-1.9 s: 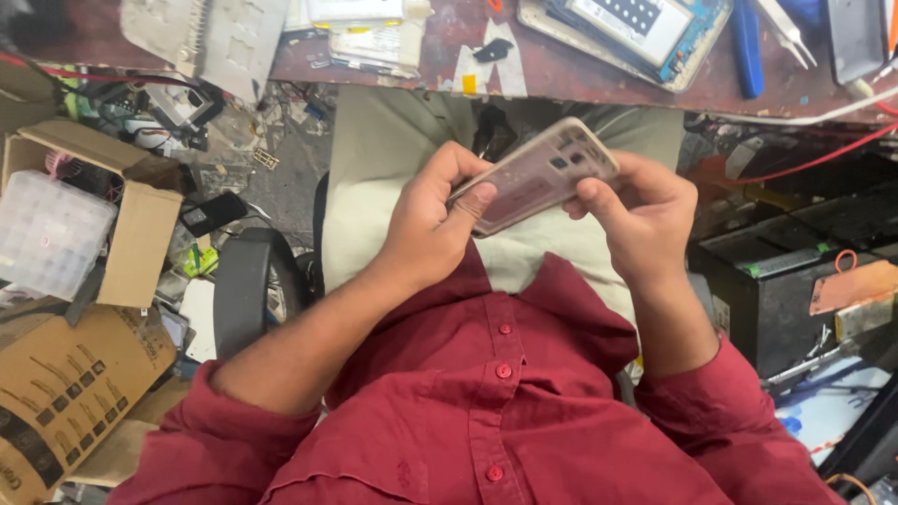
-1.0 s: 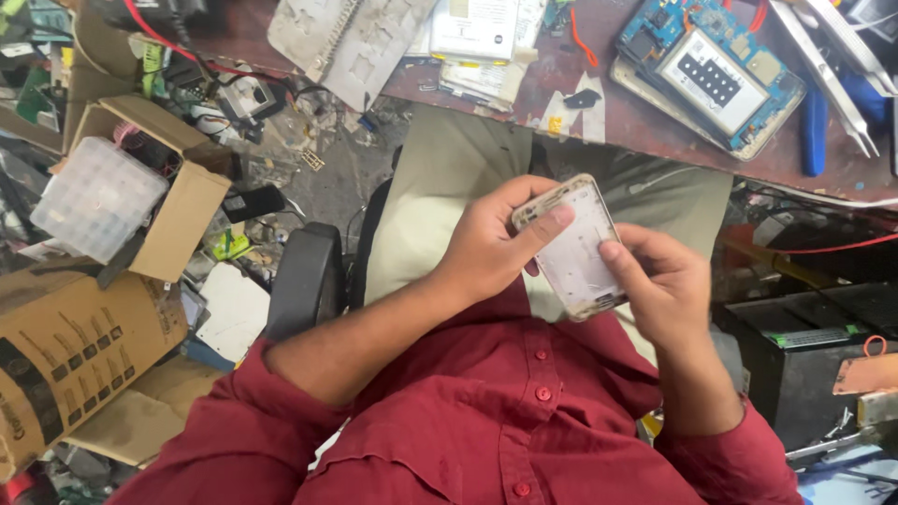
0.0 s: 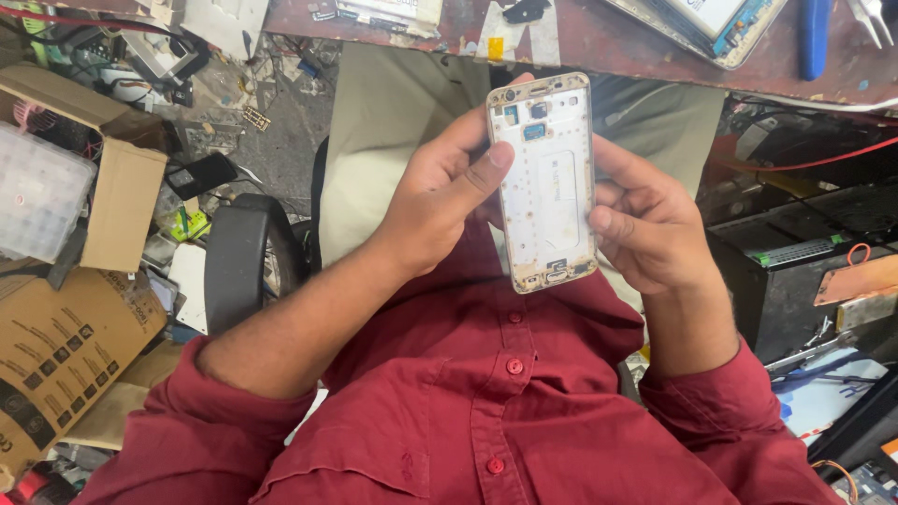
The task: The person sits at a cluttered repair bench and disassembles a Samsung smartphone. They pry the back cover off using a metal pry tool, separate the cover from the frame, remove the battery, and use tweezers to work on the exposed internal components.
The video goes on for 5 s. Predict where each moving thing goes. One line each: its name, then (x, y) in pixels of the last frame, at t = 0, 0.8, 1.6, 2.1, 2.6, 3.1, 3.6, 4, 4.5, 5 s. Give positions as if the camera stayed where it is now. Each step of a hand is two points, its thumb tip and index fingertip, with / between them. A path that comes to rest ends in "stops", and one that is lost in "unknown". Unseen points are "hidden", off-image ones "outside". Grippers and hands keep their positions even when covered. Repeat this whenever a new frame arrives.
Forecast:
gold phone back housing: (544, 182) (506, 183) (424, 97) (419, 114) (392, 120) (390, 125) (387, 105) (377, 97) (388, 136) (414, 126)
phone screen with gold bezel: hidden hidden hidden hidden outside (451, 180) (433, 158) (420, 144) (416, 144) (417, 122)
left hand: (500, 155)/(518, 89) (527, 177)/(555, 160) (431, 66)/(474, 29) (432, 76)/(467, 105) (305, 97)/(447, 66) (325, 135)/(437, 82) (343, 146)/(463, 81) (345, 139)/(456, 70) (433, 139)/(455, 79) (427, 110)/(463, 70)
right hand: (597, 217)/(580, 139) (562, 202)/(588, 116) outside unknown

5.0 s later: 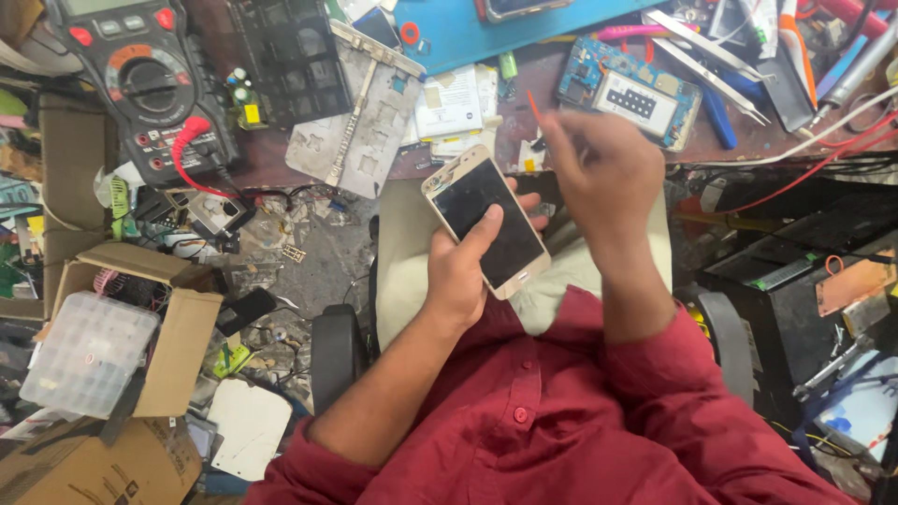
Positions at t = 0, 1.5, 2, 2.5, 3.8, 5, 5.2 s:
gold phone back housing: (485, 224) (518, 231) (518, 227) (527, 224) (580, 239) (588, 276) (589, 268)
phone screen with gold bezel: (487, 222) (519, 230) (518, 227) (526, 224) (578, 245) (587, 264) (580, 248)
orange rubber band: (533, 105) (556, 193) (574, 222) (628, 207) (613, 234) (608, 302) (602, 274)
left hand: (497, 212)/(511, 184) (532, 227)/(547, 199) (510, 215)/(558, 206) (531, 217)/(567, 199) (569, 265)/(565, 242) (557, 307)/(600, 280) (553, 295)/(577, 255)
right hand: (546, 126)/(553, 122) (557, 207)/(562, 201) (607, 201)/(588, 224) (709, 182)/(696, 227) (592, 267)/(593, 244) (621, 306)/(606, 289) (639, 311)/(646, 297)

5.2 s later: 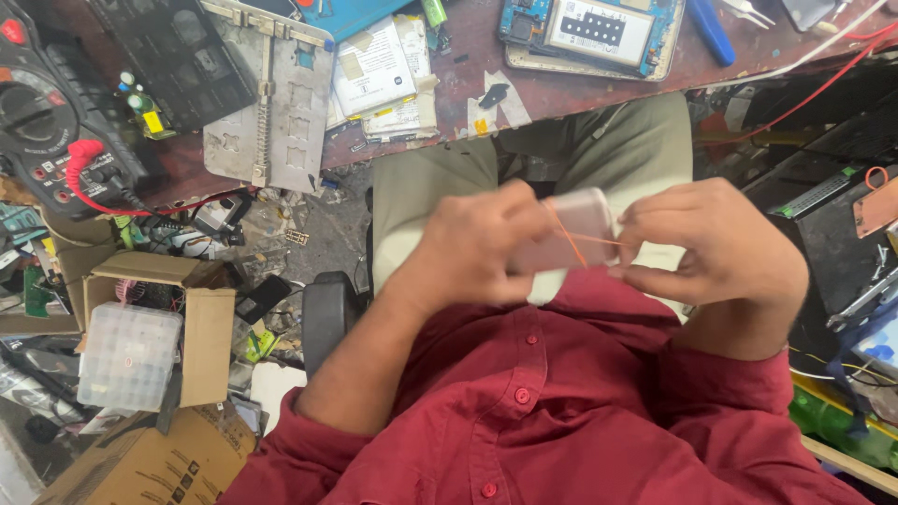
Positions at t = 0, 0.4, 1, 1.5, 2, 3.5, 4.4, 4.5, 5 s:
gold phone back housing: (561, 233) (496, 159) (493, 162) outside outside outside hidden hidden hidden
phone screen with gold bezel: (550, 212) (513, 164) (493, 162) outside outside outside hidden hidden hidden
orange rubber band: (575, 238) (492, 159) (494, 143) hidden hidden hidden hidden hidden hidden
left hand: (529, 265)/(547, 221) (518, 233)/(465, 133) (484, 173)/(501, 146) (561, 232)/(581, 184) (557, 213)/(557, 206) (462, 164)/(468, 173) (512, 176)/(514, 171) (522, 188)/(518, 182) (514, 248)/(503, 226)
right hand: (622, 273)/(626, 258) (543, 256)/(537, 212) (545, 194)/(529, 207) outside outside (531, 158)/(533, 109) (551, 231)/(528, 200) (550, 236)/(528, 206) (549, 236)/(535, 203)

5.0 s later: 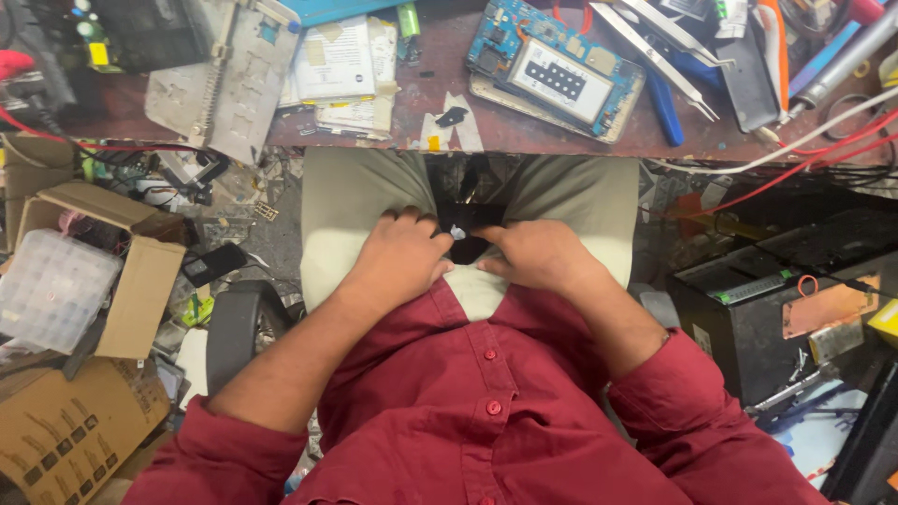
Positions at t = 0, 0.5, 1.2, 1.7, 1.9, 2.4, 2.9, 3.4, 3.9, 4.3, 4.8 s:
opened phone with blue circuit board and battery: (556, 72) (556, 72) (562, 75) (569, 88) (575, 93) (578, 100) (586, 103) (583, 104) (558, 104) (555, 103) (582, 95)
straight metal tweezers: (652, 59) (652, 59) (751, 98) (610, 161) (570, 158) (574, 152) (567, 152) (542, 176) (584, 155) (620, 138) (670, 113)
left hand: (447, 272)/(441, 248) (473, 229)/(469, 218) (506, 117)/(496, 40) (512, 135)/(494, 32) (518, 122)/(498, 27) (511, 129)/(490, 41) (513, 128)/(488, 56) (511, 126)/(483, 61) (523, 133)/(487, 84) (517, 131)/(486, 83) (523, 129)/(485, 60)
right hand: (484, 269)/(480, 234) (678, 106)/(702, 74) (716, 130)/(743, 86) (534, 142)/(593, 137) (520, 149)/(551, 136) (524, 140)/(549, 135) (524, 127)/(535, 121) (510, 145)/(523, 139) (543, 98)/(578, 56) (523, 96)/(542, 80) (660, 123)/(696, 107)

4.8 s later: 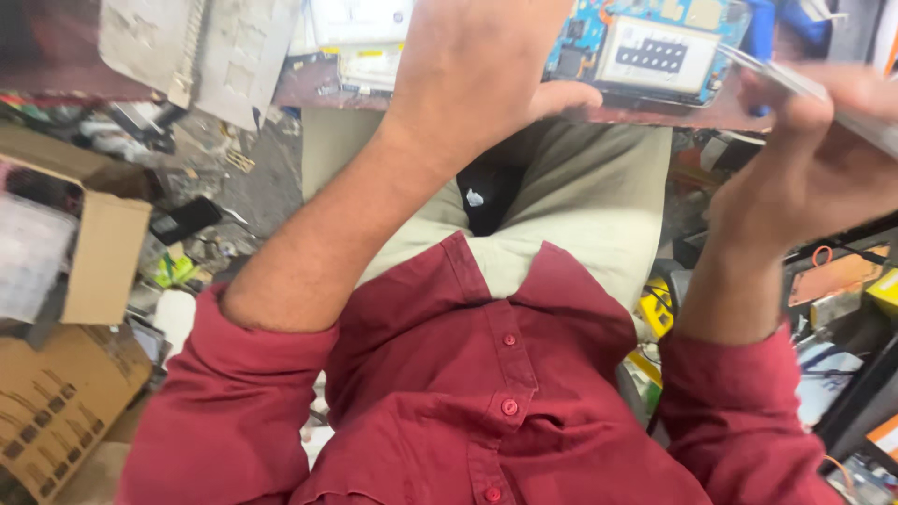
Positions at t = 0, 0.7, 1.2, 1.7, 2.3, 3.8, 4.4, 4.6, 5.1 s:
opened phone with blue circuit board and battery: (643, 49) (619, 57) (567, 73) (575, 168) (591, 211) (514, 172) (545, 180) (560, 195) (603, 261)
straight metal tweezers: (814, 98) (808, 213) (807, 223) (807, 396) (777, 409) hidden (711, 128) stops
left hand: (592, 96)/(560, 5) (570, 109)/(611, 14) (613, 104)/(590, 44) (576, 152)/(630, 150) (612, 208)/(626, 189) (519, 178)/(561, 151) (532, 160)/(602, 152) (543, 177)/(623, 168) (611, 329)/(673, 274)
right hand: (782, 105)/(824, 85) (768, 184)/(765, 141) (759, 204)/(805, 132) (746, 345)/(730, 290) (705, 336)/(698, 308) (657, 72)/(677, 77) (763, 147)/(755, 92) (741, 144)/(750, 110) (810, 182)/(825, 156)

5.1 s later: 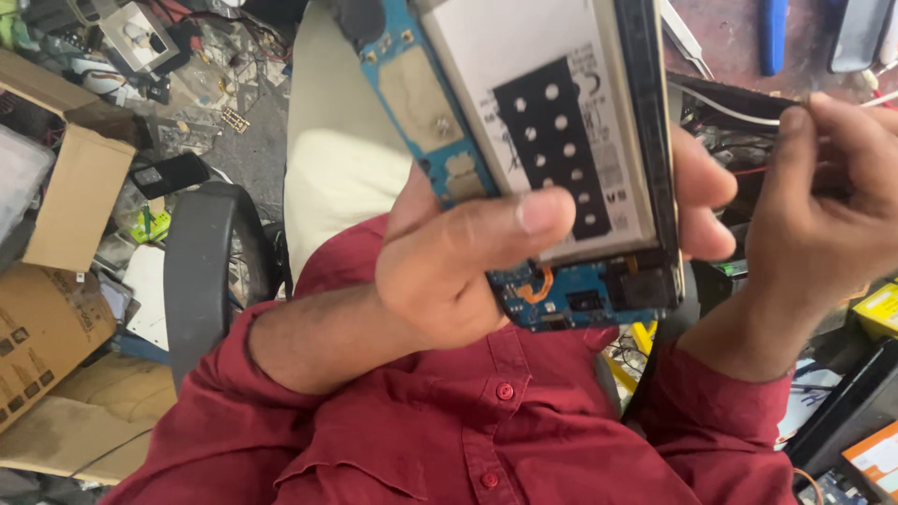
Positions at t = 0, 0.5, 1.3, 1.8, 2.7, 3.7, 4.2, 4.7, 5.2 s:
opened phone with blue circuit board and battery: (540, 126) (529, 158) (521, 163) (542, 157) (543, 158) (550, 158) (538, 160) (523, 119) (547, 139)
small metal pry blade: hidden hidden (621, 277) (600, 281) (595, 266) (581, 258) (614, 270) hidden hidden
left hand: (538, 191)/(621, 162) (572, 261)/(624, 220) (575, 246)/(620, 215) (571, 224)/(606, 192) (571, 214)/(601, 181) (573, 198)/(597, 159) (529, 139)/(573, 145) (515, 97)/(576, 103) (547, 125)/(589, 121)
right hand: (791, 163)/(807, 134) (663, 317)/(707, 304) (616, 283)/(643, 251) (632, 314)/(643, 288) (624, 293)/(622, 261) (613, 289)/(603, 260) (633, 267)/(637, 248) (698, 90)/(721, 79) (599, 190)/(624, 180)

